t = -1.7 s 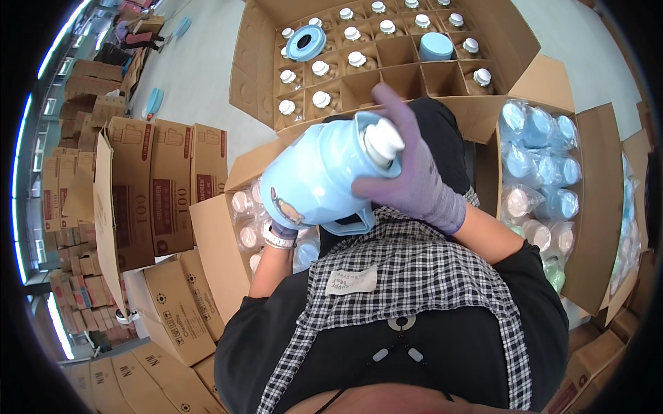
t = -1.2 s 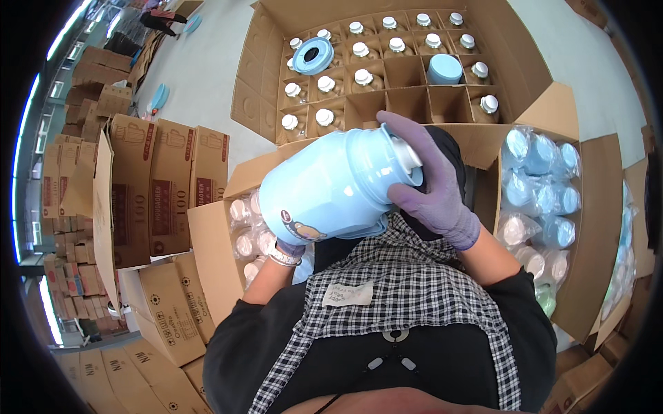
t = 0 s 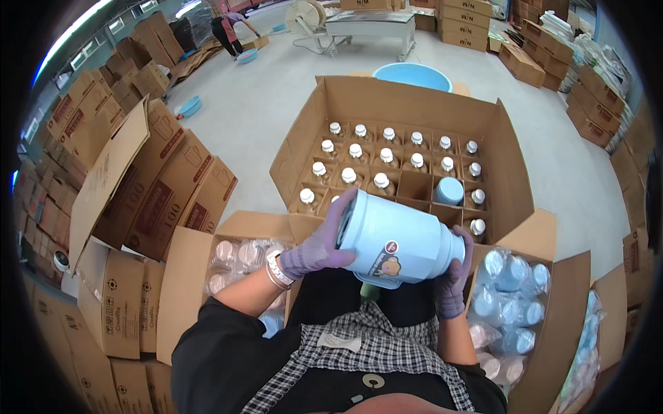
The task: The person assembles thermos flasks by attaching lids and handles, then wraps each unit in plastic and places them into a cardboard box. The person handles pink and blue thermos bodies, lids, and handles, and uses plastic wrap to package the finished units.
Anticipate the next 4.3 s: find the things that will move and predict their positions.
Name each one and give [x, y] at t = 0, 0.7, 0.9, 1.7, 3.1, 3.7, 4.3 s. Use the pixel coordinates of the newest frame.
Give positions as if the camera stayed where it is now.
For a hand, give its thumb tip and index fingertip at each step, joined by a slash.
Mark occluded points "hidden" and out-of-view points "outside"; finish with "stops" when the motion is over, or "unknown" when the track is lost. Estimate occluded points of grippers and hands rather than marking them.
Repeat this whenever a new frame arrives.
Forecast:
blue thermos body: [399, 241] [404, 266] [409, 267] [380, 270] [360, 290] [344, 274] [315, 239]
blue thermos base ring: [347, 226] [341, 256] [339, 255] [311, 259] [306, 282] [292, 274] [275, 259]
left hand: [353, 258]/[353, 189] [339, 279]/[347, 203] [330, 271]/[345, 197] [309, 280]/[328, 219] [331, 291]/[340, 271] [290, 275]/[291, 257] [258, 241]/[279, 229]
right hand: [455, 262]/[456, 228] [480, 272]/[470, 233] [483, 275]/[474, 234] [447, 299]/[450, 242] [398, 312]/[407, 283] [381, 292]/[403, 247] [422, 182]/[430, 164]

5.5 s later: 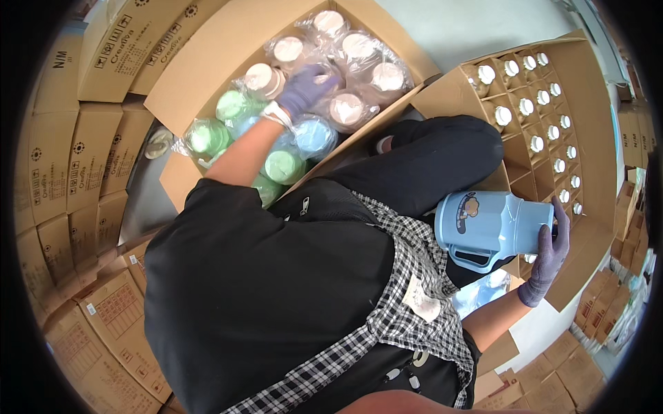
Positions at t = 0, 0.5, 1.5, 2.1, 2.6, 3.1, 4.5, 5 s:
blue thermos body: [485, 225] [480, 231] [501, 270] [501, 270] [501, 270] [487, 218] [287, 107] [287, 107]
blue thermos base ring: [440, 221] [436, 223] [464, 300] [464, 300] [464, 300] hidden hidden hidden
blue cup lid: [535, 226] [530, 235] [536, 234] [536, 234] [536, 234] [527, 210] [286, 103] [286, 103]
clear plastic bag: [321, 79] [316, 83] [592, 175] [493, 202] [463, 201] [459, 189] [290, 103] [290, 103]
pink cup lid: [260, 79] [260, 79] [260, 79] [260, 79] [260, 79] hidden [260, 79] [265, 20]
left hand: [340, 82]/[327, 77] [311, 86]/[289, 83] [567, 212]/[586, 179] [482, 193]/[471, 186] [401, 228]/[411, 225] [474, 184]/[470, 165] [260, 84]/[251, 66] [266, 28]/[250, 8]
right hand: [545, 226]/[557, 199] [545, 231]/[548, 212] [588, 222]/[601, 216] [479, 269]/[478, 266] [436, 289]/[436, 279] [403, 230]/[408, 227] [433, 225]/[436, 217] [459, 209]/[461, 200]

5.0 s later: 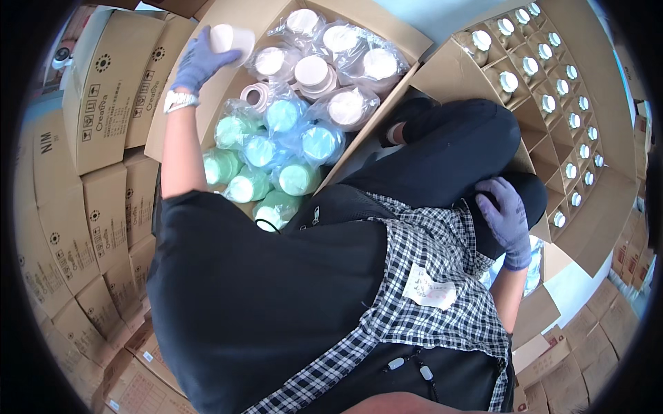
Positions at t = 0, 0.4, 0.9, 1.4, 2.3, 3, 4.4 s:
pink thermos body: [256, 99] [258, 101] [433, 105] [499, 251] [541, 213] [560, 237] [498, 196]
pink cup lid: [232, 42] [262, 75] [310, 250] [577, 87] [547, 97] stops
pink thermos base ring: hidden hidden [413, 59] [416, 193] [452, 75] [520, 10] [520, 10]
left hand: [236, 51]/[213, 34] [243, 70]/[267, 74] [244, 295]/[365, 271] [577, 98]/[570, 68] [539, 148]/[542, 134] [511, 64]/[510, 40] [448, 158]/[455, 127]
right hand: [481, 199]/[482, 188] [486, 224]/[485, 205] [451, 207]/[502, 126] [531, 291]/[553, 252] [553, 239]/[555, 207] [555, 285]/[561, 279] [544, 212]/[550, 190]

